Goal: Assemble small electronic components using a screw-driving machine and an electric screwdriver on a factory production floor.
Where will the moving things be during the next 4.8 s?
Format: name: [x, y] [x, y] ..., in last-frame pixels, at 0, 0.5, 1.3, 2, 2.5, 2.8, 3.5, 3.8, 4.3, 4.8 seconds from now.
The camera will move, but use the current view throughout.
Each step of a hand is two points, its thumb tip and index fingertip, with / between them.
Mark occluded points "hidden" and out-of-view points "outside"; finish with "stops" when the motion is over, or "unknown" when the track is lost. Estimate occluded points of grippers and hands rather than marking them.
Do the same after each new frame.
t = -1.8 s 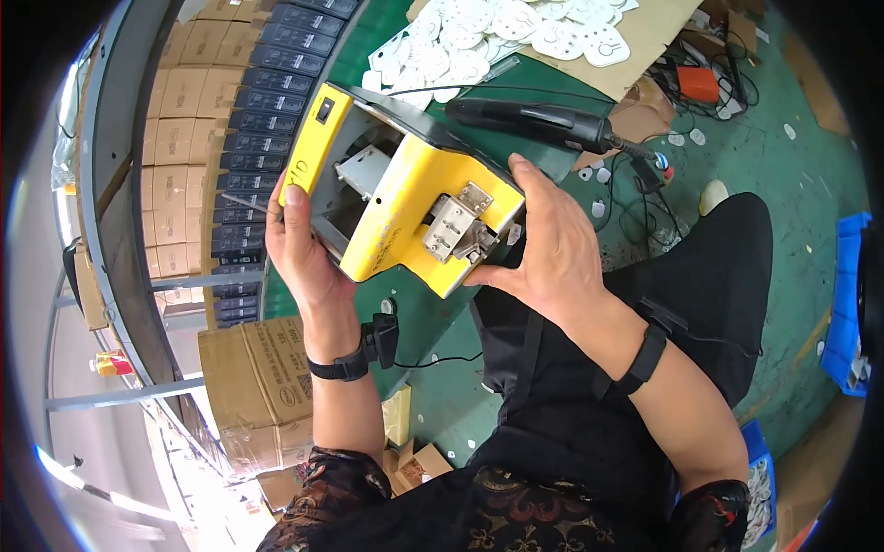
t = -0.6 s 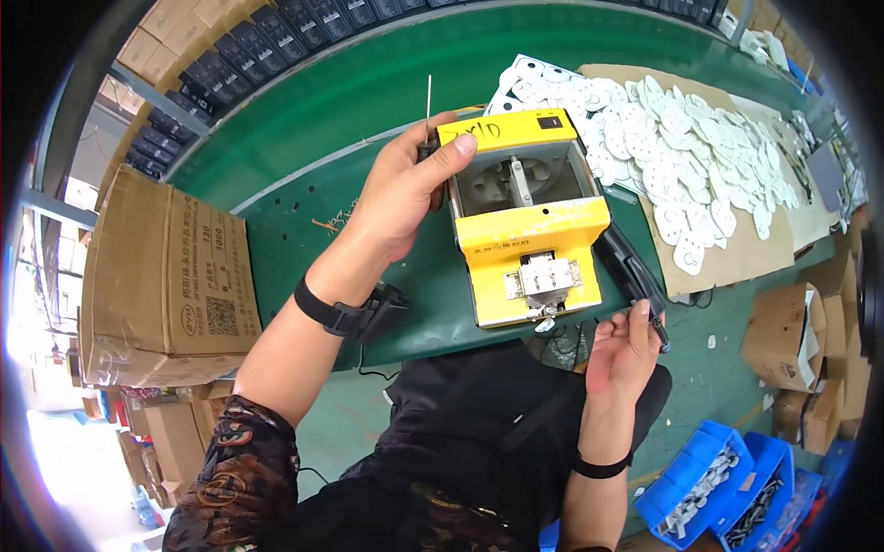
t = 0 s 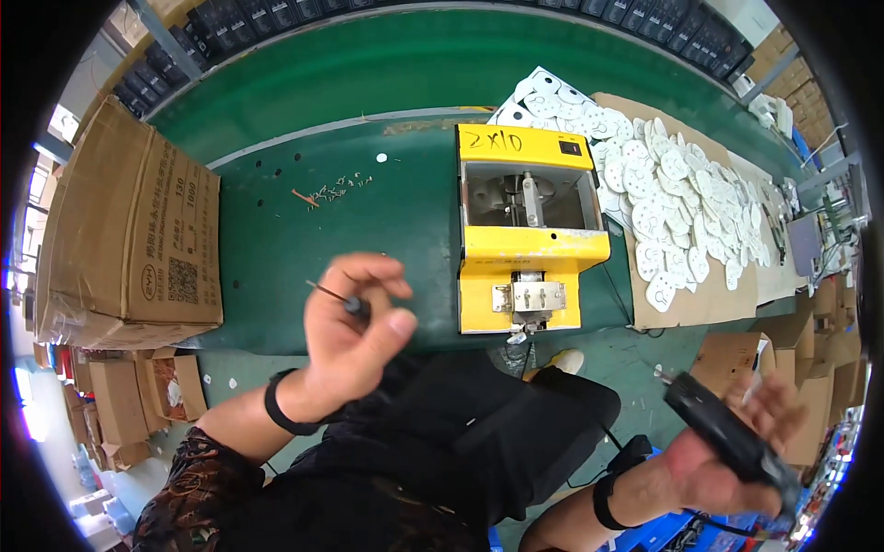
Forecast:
black electric screwdriver: [721, 428] [693, 374] [632, 344] [652, 347] [728, 390] [683, 353] [608, 298] stops
small black-handled manual screwdriver: [351, 304] [416, 337] [412, 337] [410, 337] [408, 336] [410, 336] [406, 360] [474, 385] [509, 418] [635, 400]
left hand: [410, 315]/[395, 261] [452, 350]/[448, 330] [451, 348]/[448, 333] unknown
right hand: [775, 488]/[791, 401] [768, 456]/[731, 232] [680, 389]/[665, 291] [679, 343]/[664, 273] [809, 451]/[798, 348] [713, 402]/[693, 371] [631, 345]/[625, 331] [599, 334]/[609, 325] [483, 440]/[508, 414] [644, 417]/[647, 398]

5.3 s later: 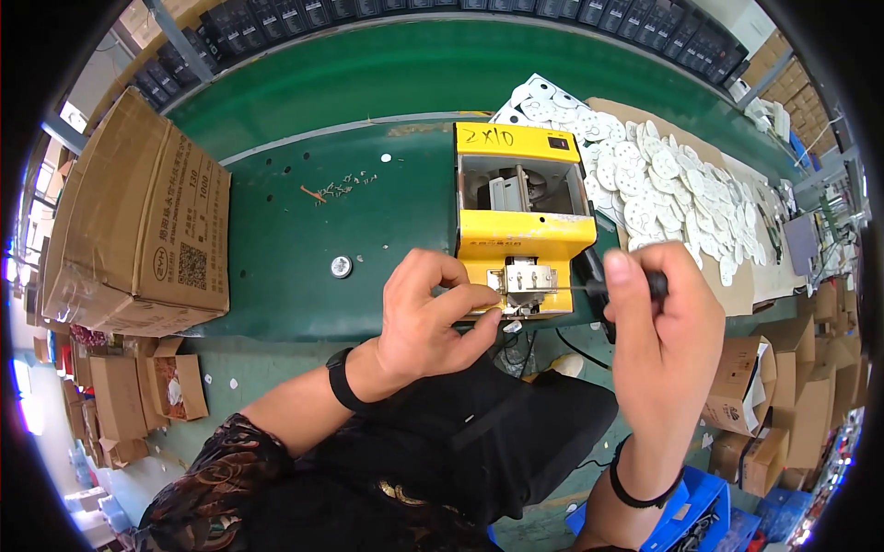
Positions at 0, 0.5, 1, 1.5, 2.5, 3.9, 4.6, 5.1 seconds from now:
small black-handled manual screwdriver: [628, 287] [590, 261] [592, 252] hidden hidden hidden hidden hidden
right hand: [616, 259]/[628, 279] [578, 233]/[600, 255] [567, 235]/[596, 250] [559, 280]/[579, 262] [574, 248]/[589, 237] [566, 269]/[565, 244] [574, 262]/[582, 246] [577, 270]/[583, 248]

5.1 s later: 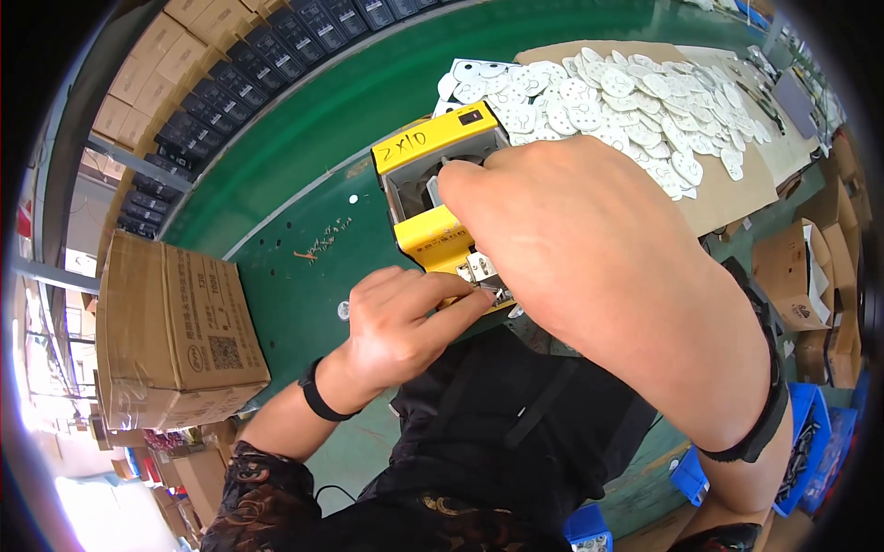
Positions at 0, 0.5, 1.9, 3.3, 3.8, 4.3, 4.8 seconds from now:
small black-handled manual screwdriver: hidden hidden [491, 227] hidden [478, 217] [472, 192] [482, 216]
right hand: [514, 236]/[503, 213] [520, 241]/[503, 214] [525, 230]/[503, 201] [494, 241]/[494, 208] [488, 233]/[490, 213] [466, 214]/[468, 196] [474, 234]/[477, 217]

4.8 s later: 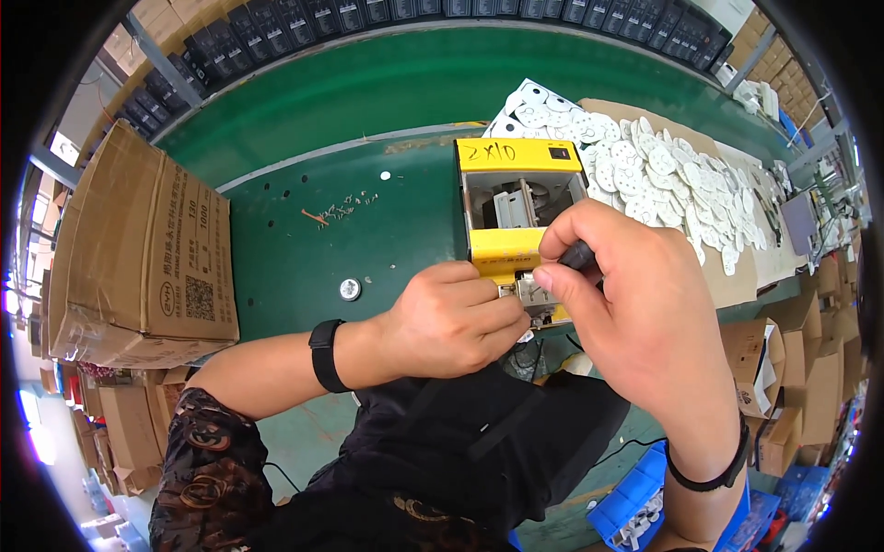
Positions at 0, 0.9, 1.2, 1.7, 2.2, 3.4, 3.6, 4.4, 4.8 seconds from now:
black electric screwdriver: hidden hidden [622, 327] [622, 327] [622, 327] [608, 286] [612, 288] [638, 413] [671, 438]
small black-handled manual screwdriver: [573, 257] [568, 267] [557, 269] [541, 271] [551, 267] hidden hidden [612, 269] [612, 269]
left hand: [503, 327]/[510, 319] [503, 348]/[518, 327] [487, 363]/[514, 338] [465, 389]/[494, 382] [463, 401]/[477, 392] [489, 431]/[509, 425] [522, 437]/[544, 427] [611, 388]/[633, 378] [593, 432]/[597, 480]
right hand: [559, 269]/[571, 256] [552, 289]/[554, 242] [565, 304]/[580, 228] [537, 334]/[551, 240] [543, 297]/[575, 250] [606, 305]/[629, 283] [607, 313]/[633, 288] [611, 494]/[651, 471] [695, 496]/[717, 373]

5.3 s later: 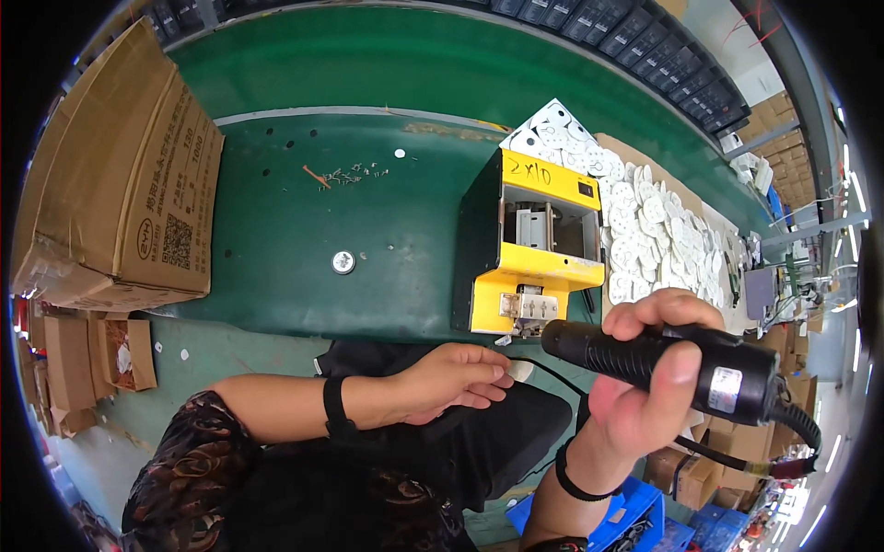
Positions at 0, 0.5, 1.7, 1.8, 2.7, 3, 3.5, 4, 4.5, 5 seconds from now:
yellow screw feeder machine: [535, 246] [535, 246] [535, 246] [535, 246] [535, 246] [535, 246] [535, 246] [535, 246] [504, 241] [506, 237]
black electric screwdriver: [660, 367] [632, 346] [623, 387] [621, 380] [600, 316] stops
small round metal disc: [343, 262] [343, 262] hidden hidden [348, 259] [325, 240] [338, 273] [368, 261] hidden hidden
thin black feeder power cable: hidden hidden [615, 282] [615, 282] hidden hidden hidden hidden hidden [596, 291]
left hand: [500, 373]/[508, 372] [502, 340]/[524, 348] [524, 254]/[535, 232] [519, 256]/[534, 231] [350, 273]/[346, 238] [334, 255]/[336, 231] [321, 246]/[340, 244] [378, 272]/[377, 234] [445, 287]/[457, 147] [458, 280]/[462, 162]
right hand: [681, 360]/[675, 303] [649, 339]/[648, 308] [627, 402]/[616, 376] [623, 399]/[611, 373] [536, 368]/[534, 372] [536, 383]/[548, 382] [583, 288]/[583, 281] [584, 256]/[581, 246] [591, 233]/[590, 238] [516, 183]/[522, 191]

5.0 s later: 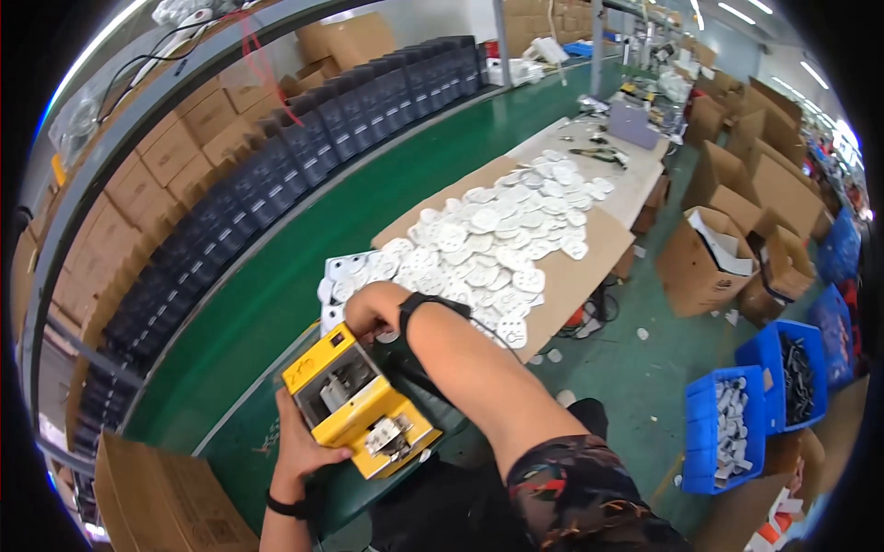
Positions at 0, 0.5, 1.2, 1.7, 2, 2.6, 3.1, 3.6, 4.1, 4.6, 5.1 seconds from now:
yellow screw feeder machine: [356, 400] [359, 402] [357, 405] [351, 401] [325, 417] [302, 446] [474, 382] [646, 287] [700, 205] [736, 204] [750, 198]
black electric screwdriver: [414, 379] [414, 379] [416, 361] [421, 358] [421, 358] [421, 358] hidden hidden hidden hidden hidden
small black-handled manual screwdriver: hidden hidden hidden [668, 476] [643, 548] [697, 532] [745, 510] [817, 421] [749, 477] [806, 389] [853, 302]
thin black feeder power cable: [490, 335] [455, 325] [413, 313] [413, 313] hidden hidden hidden hidden hidden hidden hidden
left hand: [352, 452]/[303, 381] [363, 451]/[314, 381] [254, 403]/[279, 398] [307, 385]/[333, 432] [286, 415]/[304, 442] [268, 454]/[284, 470] [432, 421]/[450, 434] [646, 275]/[654, 295] [704, 197]/[712, 206] [740, 194]/[749, 205] [753, 189]/[760, 198]
right hand: [355, 346]/[365, 346] [371, 328]/[377, 319] [448, 382]/[461, 360] [668, 435]/[664, 435] outside outside [734, 514]/[727, 522] [816, 408]/[808, 412] [752, 459]/[743, 472] [808, 387]/[802, 386] [857, 313]/[853, 305]

